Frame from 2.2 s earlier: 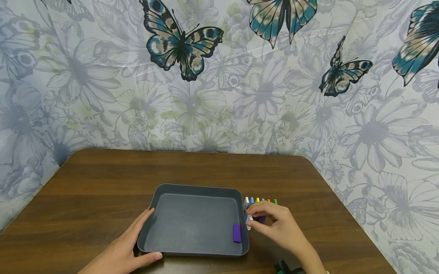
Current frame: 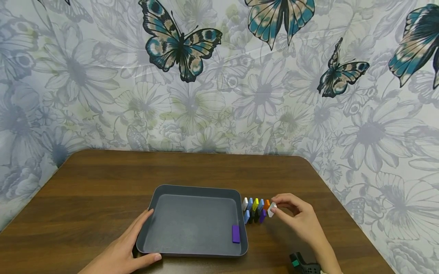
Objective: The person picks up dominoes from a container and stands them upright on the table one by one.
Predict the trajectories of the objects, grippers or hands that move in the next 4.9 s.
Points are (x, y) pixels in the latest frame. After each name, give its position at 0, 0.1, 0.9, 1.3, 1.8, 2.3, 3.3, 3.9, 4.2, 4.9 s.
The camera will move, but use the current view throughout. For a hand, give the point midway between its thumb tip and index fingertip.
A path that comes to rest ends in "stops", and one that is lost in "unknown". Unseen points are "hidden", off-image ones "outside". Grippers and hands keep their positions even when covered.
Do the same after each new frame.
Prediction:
right hand: (273, 209) (273, 209) (273, 210) (272, 212) (271, 213) (270, 215) (268, 216) (270, 213) (268, 212) (260, 215)

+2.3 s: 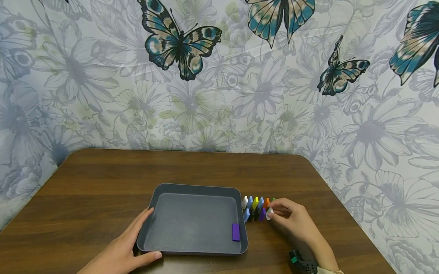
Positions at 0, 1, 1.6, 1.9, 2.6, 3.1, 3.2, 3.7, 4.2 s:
right hand: (269, 214) (268, 214) (270, 211) (268, 211) (259, 214) (250, 215) (248, 215) (237, 224) (231, 229)

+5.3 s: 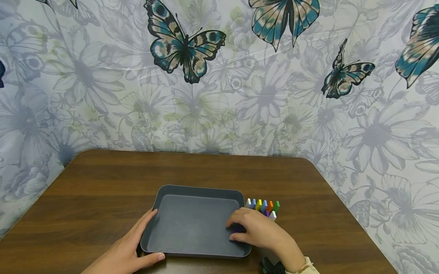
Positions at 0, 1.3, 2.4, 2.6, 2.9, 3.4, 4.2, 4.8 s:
purple domino: (237, 232) (235, 237) (230, 233) (229, 232) (228, 231) (228, 230) stops

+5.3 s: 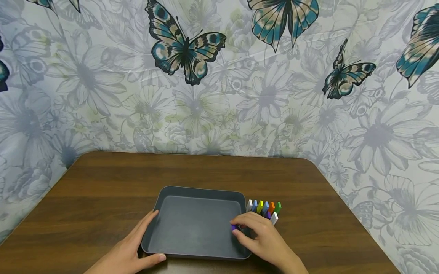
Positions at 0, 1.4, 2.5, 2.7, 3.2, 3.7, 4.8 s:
purple domino: (235, 228) (248, 219) (268, 212) (273, 213) (281, 213) (284, 214) (280, 221)
right hand: (232, 231) (247, 223) (268, 213) (273, 211) (281, 209) (284, 212) (280, 221)

